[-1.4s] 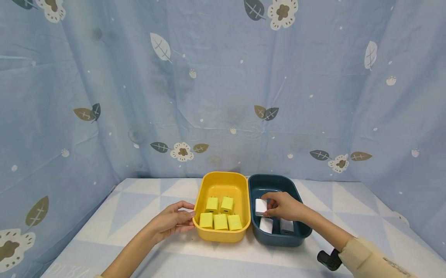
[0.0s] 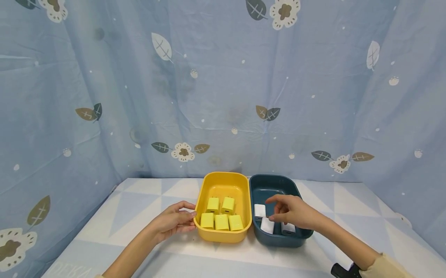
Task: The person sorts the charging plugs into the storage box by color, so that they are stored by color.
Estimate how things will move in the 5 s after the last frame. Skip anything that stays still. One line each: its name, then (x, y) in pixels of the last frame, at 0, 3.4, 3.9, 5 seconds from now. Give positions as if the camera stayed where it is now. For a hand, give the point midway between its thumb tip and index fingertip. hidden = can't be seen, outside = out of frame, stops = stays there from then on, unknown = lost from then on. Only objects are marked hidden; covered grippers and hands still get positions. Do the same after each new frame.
white charging plug: hidden (297, 272) (296, 240) (284, 206)
right hand: (265, 212) outside (296, 242) (282, 207)

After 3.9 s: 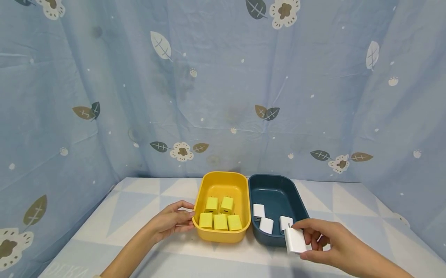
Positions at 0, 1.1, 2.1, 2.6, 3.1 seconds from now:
white charging plug: (295, 240) (283, 206) (273, 206) (270, 210) (271, 210)
right hand: (294, 242) (281, 207) (272, 208) (271, 208) (275, 211)

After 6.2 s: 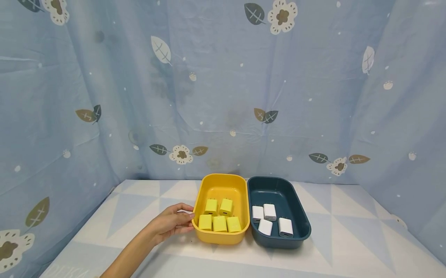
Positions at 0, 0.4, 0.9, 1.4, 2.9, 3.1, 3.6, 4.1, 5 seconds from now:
white charging plug: hidden hidden (287, 270) (291, 250) (288, 205) (287, 202) (283, 204) (281, 207) (283, 209)

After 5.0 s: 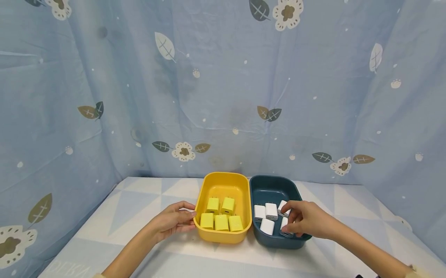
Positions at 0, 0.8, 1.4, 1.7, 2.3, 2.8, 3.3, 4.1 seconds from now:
white charging plug: hidden hidden hidden hidden hidden (265, 272) (272, 253) (274, 217)
right hand: (279, 224) (269, 262) outside outside outside (268, 276) (272, 254) (275, 219)

